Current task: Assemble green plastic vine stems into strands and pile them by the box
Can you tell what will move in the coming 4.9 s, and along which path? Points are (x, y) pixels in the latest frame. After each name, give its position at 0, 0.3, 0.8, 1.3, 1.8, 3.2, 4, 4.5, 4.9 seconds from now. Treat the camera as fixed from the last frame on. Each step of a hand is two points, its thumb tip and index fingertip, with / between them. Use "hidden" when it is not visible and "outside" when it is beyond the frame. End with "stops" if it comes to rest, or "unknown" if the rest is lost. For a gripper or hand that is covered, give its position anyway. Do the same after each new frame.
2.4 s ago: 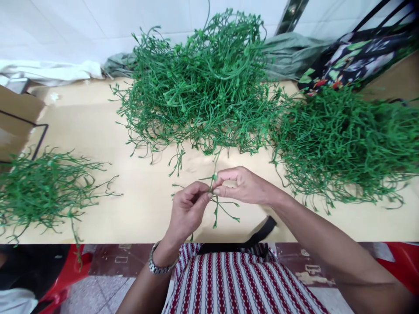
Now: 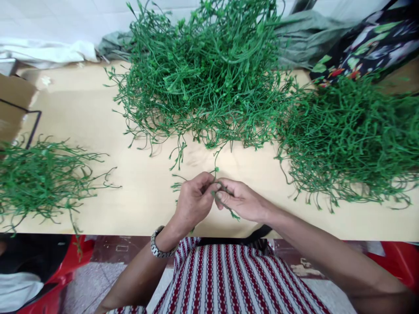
branched green plastic vine stem: (216, 181) (210, 179) (217, 177) (225, 189) (213, 178) (232, 191) (222, 183) (200, 174) (194, 180)
left hand: (217, 187)/(215, 191) (216, 177)/(210, 181) (226, 177)/(219, 182) (227, 198)/(221, 206) (213, 185)/(210, 188) (224, 203)/(227, 213) (220, 184)/(220, 184) (198, 174)/(196, 166) (188, 172)/(185, 165)
right hand: (213, 193)/(215, 198) (220, 195)/(220, 204) (233, 193)/(231, 201) (234, 197)/(230, 204) (255, 182)/(252, 188) (246, 201)/(249, 212) (224, 191)/(225, 195) (397, 102)/(405, 95) unknown

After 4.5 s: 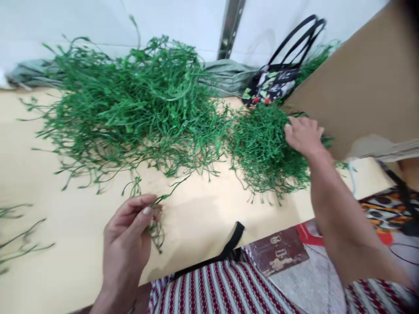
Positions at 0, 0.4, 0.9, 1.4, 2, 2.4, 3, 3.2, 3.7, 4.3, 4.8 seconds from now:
branched green plastic vine stem: (156, 208) (147, 218) (176, 213) (186, 204) (186, 205) (190, 211) (188, 199) (187, 209) (185, 217) (175, 213) (181, 206)
left hand: (153, 208)/(150, 199) (138, 211)/(134, 204) (149, 220)/(151, 202) (185, 205)/(191, 198) (176, 209)/(187, 205) (183, 216)/(190, 214) (184, 209)/(187, 202) (187, 215)/(192, 206) (190, 216)/(186, 224) (179, 219)/(174, 228) (180, 207)/(178, 206)

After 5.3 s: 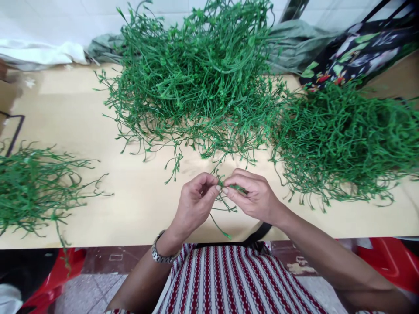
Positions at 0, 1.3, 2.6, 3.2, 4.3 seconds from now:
branched green plastic vine stem: (220, 188) (221, 196) (217, 194) (214, 187) (182, 184)
left hand: (221, 187)/(219, 189) (216, 201)/(217, 208) (215, 197)/(215, 202) (216, 187)/(209, 191) (205, 170)/(195, 171)
right hand: (226, 190)/(222, 190) (233, 201)/(233, 207) (223, 198)/(226, 204) (233, 176)/(231, 182) (221, 213)/(230, 221)

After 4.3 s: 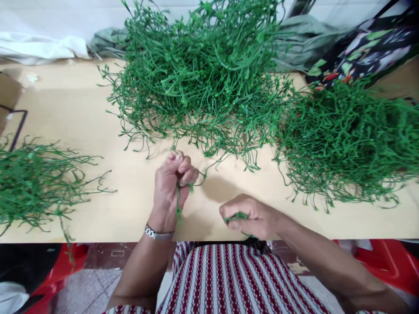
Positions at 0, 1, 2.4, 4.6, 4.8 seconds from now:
branched green plastic vine stem: (187, 181) (238, 183) (246, 227) hidden hidden
left hand: (210, 168)/(200, 169) (234, 182)/(233, 173) (237, 231)/(225, 249) (165, 186)/(173, 172) (196, 176)/(199, 164)
right hand: (226, 211)/(234, 219) (232, 194)/(242, 197) (261, 223)/(259, 237) (247, 159)/(245, 140) (262, 155)/(250, 141)

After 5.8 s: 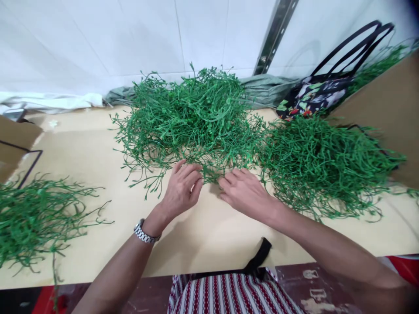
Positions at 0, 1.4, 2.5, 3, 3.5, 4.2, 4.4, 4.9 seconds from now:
bunch of green plastic vine stems: (211, 174) (214, 191) (208, 215) (166, 221) (102, 230) (182, 232) (185, 236) (180, 234)
left hand: (202, 181)/(204, 183) (212, 196)/(215, 194) (201, 212)/(200, 200) unknown
right hand: (223, 191)/(222, 185) (218, 205)/(218, 210) (234, 176)/(224, 177) (188, 210)/(186, 213) (171, 173)/(167, 170) (202, 239)/(194, 223) (208, 226)/(206, 224) (195, 229)/(195, 223)

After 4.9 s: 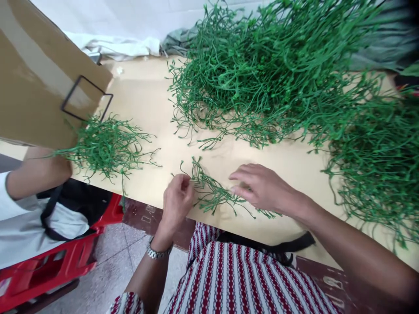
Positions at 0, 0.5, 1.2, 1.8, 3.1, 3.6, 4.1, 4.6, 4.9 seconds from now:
bunch of green plastic vine stems: (215, 192) (225, 197) (235, 180) (235, 182) (247, 190) (251, 185) (257, 186) (256, 192) (257, 191)
left hand: (191, 185)/(191, 180) (216, 186)/(223, 187) (225, 190)/(232, 184) (233, 182)/(225, 194) (246, 182)/(238, 191) (257, 171)/(252, 172) (260, 176)/(259, 173) (261, 182)/(265, 183) (263, 180)/(267, 178)
right hand: (234, 191)/(233, 186) (241, 194)/(238, 194) (261, 176)/(255, 178) (245, 207)/(238, 205) (272, 164)/(260, 152) (272, 172)/(258, 151) (263, 175)/(252, 160) (265, 180)/(254, 172) (264, 180)/(254, 168)

